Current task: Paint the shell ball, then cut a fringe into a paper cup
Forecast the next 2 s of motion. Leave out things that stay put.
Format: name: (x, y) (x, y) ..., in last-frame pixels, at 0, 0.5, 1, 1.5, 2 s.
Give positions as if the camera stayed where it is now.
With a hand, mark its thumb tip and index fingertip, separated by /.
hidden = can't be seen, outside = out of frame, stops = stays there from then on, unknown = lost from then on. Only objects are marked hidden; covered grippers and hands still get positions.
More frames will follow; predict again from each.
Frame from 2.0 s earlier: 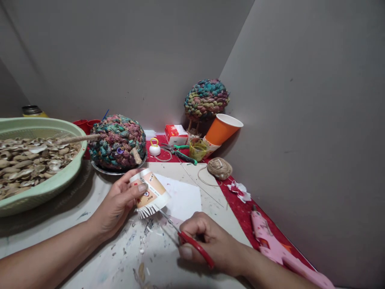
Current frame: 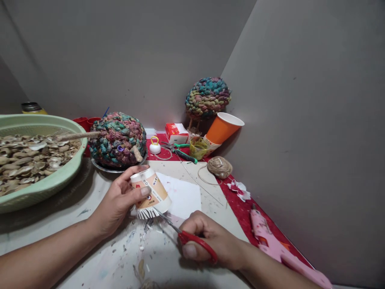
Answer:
right hand: (184, 258)/(204, 255) (184, 260)/(206, 257) (185, 256)/(204, 261) (188, 251)/(203, 262) (193, 251)/(209, 258)

